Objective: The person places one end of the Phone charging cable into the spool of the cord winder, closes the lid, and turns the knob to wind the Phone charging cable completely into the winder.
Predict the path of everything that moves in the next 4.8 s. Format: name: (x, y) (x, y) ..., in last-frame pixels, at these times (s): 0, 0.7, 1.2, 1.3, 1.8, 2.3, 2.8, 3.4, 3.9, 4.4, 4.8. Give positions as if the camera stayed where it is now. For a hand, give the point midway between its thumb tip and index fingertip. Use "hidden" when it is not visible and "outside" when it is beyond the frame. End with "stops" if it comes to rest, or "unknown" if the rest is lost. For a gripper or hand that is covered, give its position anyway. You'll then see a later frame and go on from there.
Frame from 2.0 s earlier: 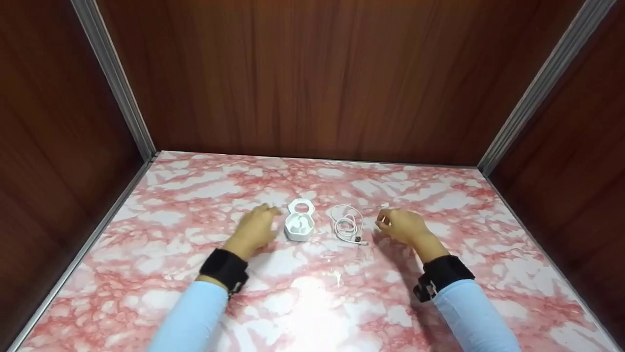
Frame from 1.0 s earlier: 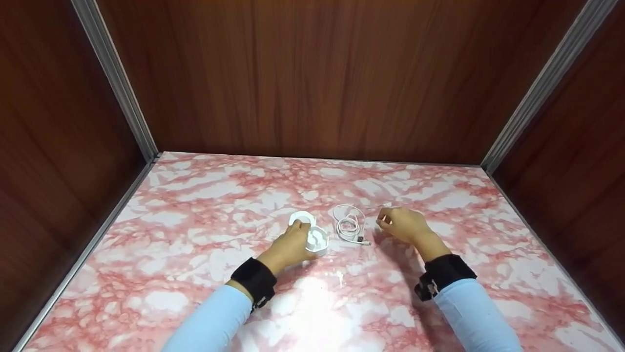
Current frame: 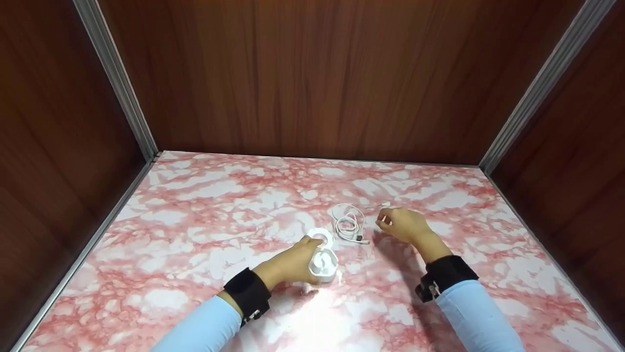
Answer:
white phone charging cable: (347, 224) (347, 224) (347, 224) (347, 224) (347, 224) (345, 222) (345, 223) (339, 210) (327, 212) (342, 179) (376, 162)
left hand: (327, 259) (325, 262) (325, 263) (325, 263) (324, 261) (324, 261) (324, 261) (337, 215) (336, 203) (309, 185) (280, 168)
right hand: (382, 220) (327, 260) (324, 259) (324, 258) (328, 246) (358, 238) (360, 242) (351, 185) (371, 177) unknown

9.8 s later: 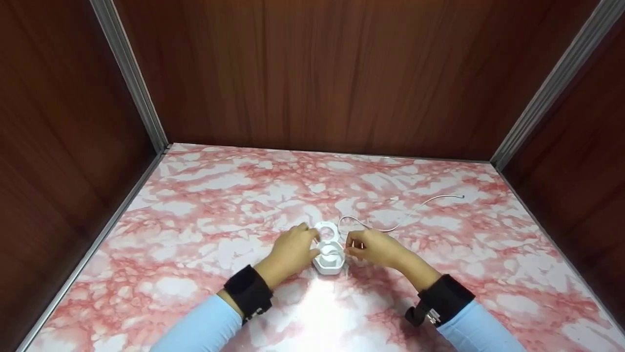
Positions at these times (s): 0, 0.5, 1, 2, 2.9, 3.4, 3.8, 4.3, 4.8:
left hand: (324, 247) (338, 253) (338, 254) (339, 241) (328, 213) (331, 209) (329, 215) (333, 227) (356, 245)
right hand: (351, 249) (349, 246) (344, 245) (344, 250) (338, 255) (340, 257) (342, 257) (348, 261) (353, 260)

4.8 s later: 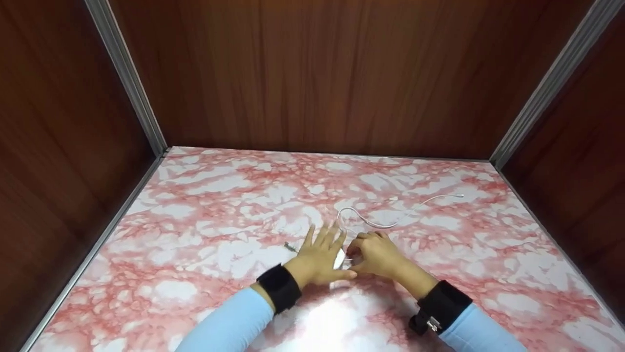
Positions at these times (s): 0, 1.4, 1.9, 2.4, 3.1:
white hexagonal cord winder: (339, 259) (344, 186) (340, 174) (327, 130) hidden
white phone charging cable: (361, 217) (368, 205) (356, 203) (358, 129) hidden
left hand: (355, 245) (356, 182) (353, 169) (337, 118) unknown
right hand: (352, 261) (332, 224) (331, 227) (333, 237) unknown

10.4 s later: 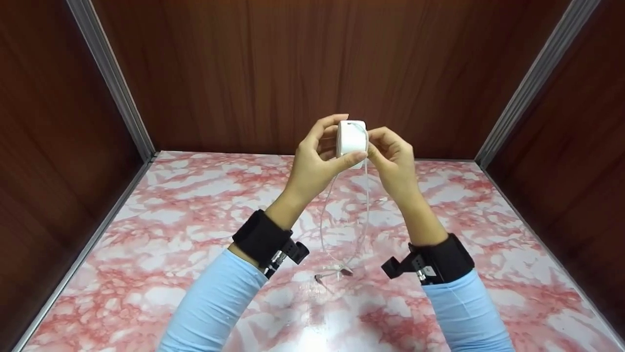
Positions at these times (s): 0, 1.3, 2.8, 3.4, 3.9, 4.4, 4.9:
white phone charging cable: (366, 209) (377, 209) (354, 206) (343, 202) stops
left hand: (360, 132) (361, 136) (362, 143) (361, 142) (362, 144) (363, 146) (362, 149)
right hand: (364, 139) (372, 146) (368, 152) (367, 152) (368, 153) (371, 160) (369, 158)

